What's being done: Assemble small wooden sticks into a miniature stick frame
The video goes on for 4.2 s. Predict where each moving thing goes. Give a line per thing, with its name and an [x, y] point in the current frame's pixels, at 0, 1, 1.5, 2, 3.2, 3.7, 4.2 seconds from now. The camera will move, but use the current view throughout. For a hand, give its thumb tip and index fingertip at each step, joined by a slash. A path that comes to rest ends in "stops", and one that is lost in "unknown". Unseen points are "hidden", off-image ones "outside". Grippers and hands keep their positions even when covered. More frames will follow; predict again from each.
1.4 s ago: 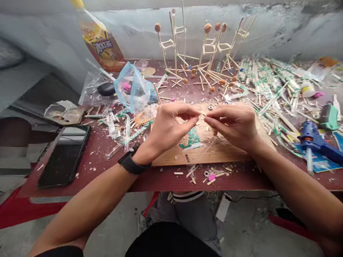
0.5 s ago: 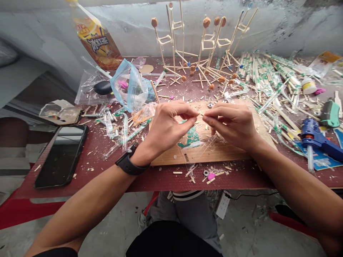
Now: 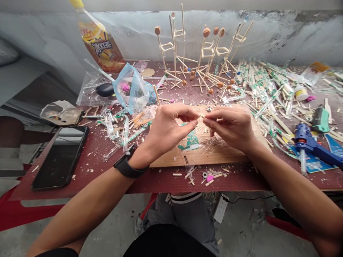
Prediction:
small wooden stick frame piece: [202, 117] [201, 116] [200, 118] [200, 119] [200, 120] [201, 119] [211, 117]
left hand: [198, 121]/[202, 121] [197, 115]/[197, 113] [194, 115]/[198, 112] [197, 125]/[199, 125] [201, 122]/[200, 122] [206, 122]/[200, 121] [217, 125]/[209, 119]
right hand: [204, 122]/[202, 125] [206, 121]/[204, 124] [205, 123]/[203, 126] [205, 123]/[203, 125] [203, 125]/[202, 126] [205, 123]/[203, 127] [200, 127]/[197, 128]

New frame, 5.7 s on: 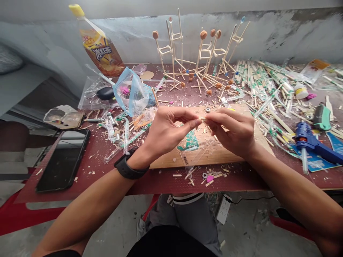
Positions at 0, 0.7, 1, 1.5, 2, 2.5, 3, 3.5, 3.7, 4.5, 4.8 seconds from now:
right hand: [208, 121]/[201, 123] [207, 121]/[201, 125] [206, 122]/[202, 125] [207, 123]/[203, 125] [206, 123]/[201, 123] [199, 126]/[200, 131] [199, 128]/[202, 134] [201, 128]/[207, 138] [201, 128]/[207, 137] [202, 129]/[206, 137] [201, 127]/[204, 133]

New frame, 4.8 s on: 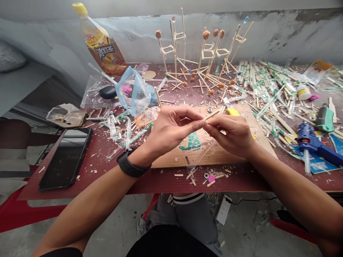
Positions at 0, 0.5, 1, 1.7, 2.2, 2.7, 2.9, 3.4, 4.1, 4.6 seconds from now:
left hand: [216, 128]/[207, 123] [219, 130]/[209, 123] [215, 126]/[205, 120] [204, 122]/[204, 123] [217, 127]/[207, 121] [215, 130]/[212, 124] [215, 130]/[209, 125] [217, 131]/[209, 129] [210, 123]/[210, 119] [214, 127]/[212, 117]
right hand: [204, 127]/[207, 133] [201, 129]/[215, 136] [203, 127]/[206, 130] [204, 129]/[207, 136] [203, 129]/[206, 134] [205, 131]/[211, 138] [206, 135]/[214, 142] [211, 124]/[214, 127] [213, 120]/[212, 125] [210, 121]/[209, 122]

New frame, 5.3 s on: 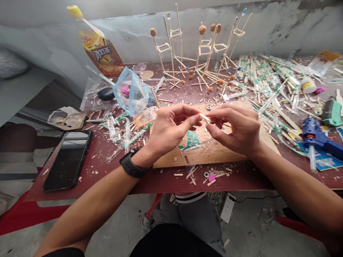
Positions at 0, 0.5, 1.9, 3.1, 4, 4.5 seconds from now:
left hand: [208, 118]/[203, 116] [209, 121]/[207, 113] [205, 121]/[201, 124] [198, 117]/[201, 119] [211, 119]/[207, 120] [207, 118]/[204, 125]
right hand: [206, 124]/[204, 122] [208, 121]/[206, 127] [208, 121]/[210, 127] [206, 122]/[202, 123] [208, 118]/[204, 121] [209, 118]/[203, 117]

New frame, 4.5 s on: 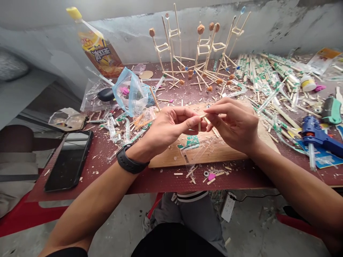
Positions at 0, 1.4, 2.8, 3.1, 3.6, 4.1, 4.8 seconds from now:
small wooden stick frame piece: [203, 120] [199, 114] [201, 118] stops
left hand: [207, 117]/[204, 124] [202, 110]/[197, 115] [210, 118]/[201, 120] [210, 117]/[201, 115] [210, 124]/[201, 115] [211, 118]/[204, 116] [209, 118]/[201, 114]
right hand: [208, 117]/[203, 116] [200, 125]/[204, 101] [205, 123]/[203, 124] [204, 123]/[203, 123] [204, 123]/[205, 127] [204, 123]/[208, 129] [204, 122]/[206, 126]

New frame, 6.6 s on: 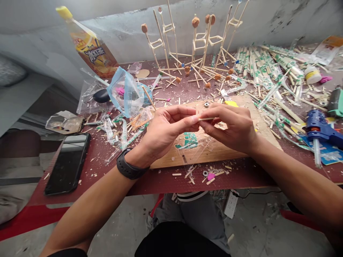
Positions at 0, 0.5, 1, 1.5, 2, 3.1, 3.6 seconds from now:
left hand: [205, 119]/[199, 115] [204, 116]/[198, 114] [204, 120]/[197, 108] [203, 120]/[191, 96] [204, 118]/[198, 109] [205, 117]/[199, 128] [204, 117]/[200, 112]
right hand: [201, 122]/[199, 124] [202, 121]/[201, 124] [201, 119]/[202, 124] [201, 121]/[202, 119] [206, 113]/[204, 118] [206, 116]/[203, 121] [207, 114]/[204, 117]

